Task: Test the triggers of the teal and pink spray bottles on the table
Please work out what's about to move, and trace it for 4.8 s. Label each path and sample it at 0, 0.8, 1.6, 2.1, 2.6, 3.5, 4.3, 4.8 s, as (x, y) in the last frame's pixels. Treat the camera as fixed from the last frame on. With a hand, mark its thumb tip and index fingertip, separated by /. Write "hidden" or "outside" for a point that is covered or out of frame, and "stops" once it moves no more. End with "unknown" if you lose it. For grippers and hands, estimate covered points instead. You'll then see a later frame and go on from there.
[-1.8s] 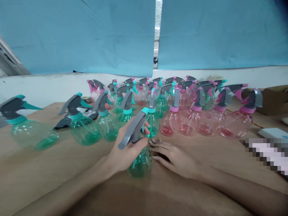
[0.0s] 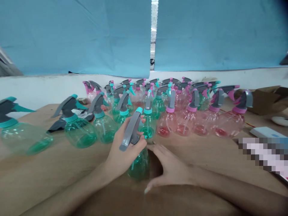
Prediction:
teal spray bottle: (136, 151) (139, 153) (138, 152) (138, 152) (128, 164) (41, 146) (53, 134) (52, 128)
teal spray bottle: (77, 125) (77, 125) (77, 125) (77, 125) (77, 125) (77, 125) (77, 134) (78, 155)
left hand: (142, 136)/(145, 120) (147, 141)/(146, 120) (146, 142)/(148, 122) (145, 142)/(146, 129) (135, 149)/(135, 138) (44, 131)/(42, 125) (55, 122)/(52, 117) unknown
right hand: (148, 194)/(142, 145) (138, 193)/(136, 144) (157, 183)/(149, 148) (157, 182)/(149, 148) (153, 179)/(148, 150) (61, 144)/(79, 118) (54, 143)/(77, 122) (45, 178)/(85, 139)

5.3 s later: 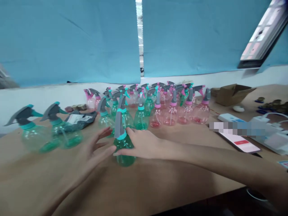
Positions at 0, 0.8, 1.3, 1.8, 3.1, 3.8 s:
teal spray bottle: (123, 143) (136, 138) stops
left hand: (115, 142)/(110, 127) (140, 124)/(142, 114) (139, 125)/(142, 119) (138, 127)/(142, 119) (141, 125)/(142, 113) (142, 123)/(144, 113)
right hand: (114, 155)/(125, 135) (144, 149)/(140, 133) (154, 149)/(148, 134) (154, 148)/(149, 134) (154, 144)/(148, 135) (154, 144)/(148, 135)

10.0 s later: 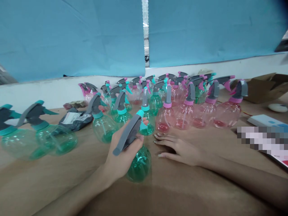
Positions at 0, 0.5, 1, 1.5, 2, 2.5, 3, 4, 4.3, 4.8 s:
teal spray bottle: (136, 154) (136, 153) (136, 153) (136, 153) (136, 152) (137, 152) (125, 159) (74, 141) (78, 135) (80, 130)
left hand: (141, 137)/(145, 127) (140, 136)/(143, 136) (141, 135)/(144, 129) (140, 135)/(143, 133) (141, 135)/(144, 123) (141, 134)/(144, 123) (130, 147)/(130, 144) (69, 134)/(67, 130) (75, 129)/(72, 126) (76, 123)/(74, 117)
right hand: (162, 158)/(155, 143) (162, 158)/(154, 143) (162, 158)/(154, 143) (162, 158)/(154, 143) (162, 158)/(155, 143) (162, 158)/(154, 143) (152, 149)/(149, 140) (86, 135)/(106, 118) (88, 132)/(106, 118) (88, 133)/(105, 120)

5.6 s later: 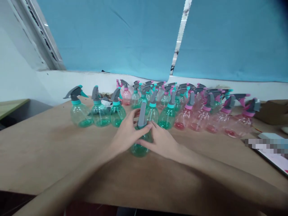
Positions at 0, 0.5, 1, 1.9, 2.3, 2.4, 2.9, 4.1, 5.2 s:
teal spray bottle: (141, 134) (163, 135) (168, 130) (170, 130) stops
left hand: (149, 125)/(144, 111) (172, 123)/(175, 112) (173, 119)/(177, 114) (176, 118)/(177, 111) (179, 117)/(180, 110) (179, 117)/(179, 110) (178, 118)/(180, 109) (177, 118)/(180, 118) (177, 118)/(179, 109)
right hand: (138, 141)/(143, 127) (166, 149)/(167, 132) (181, 148)/(175, 134) (179, 145)/(173, 132) stops

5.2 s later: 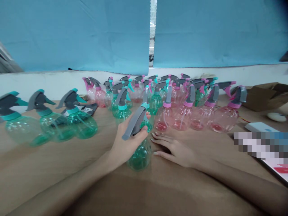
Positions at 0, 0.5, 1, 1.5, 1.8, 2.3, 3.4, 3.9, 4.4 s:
left hand: (146, 128)/(149, 114) (145, 128)/(149, 115) (142, 129)/(148, 116) (142, 130)/(148, 117) (142, 131)/(148, 123) (143, 130)/(148, 118) (144, 130)/(149, 116) stops

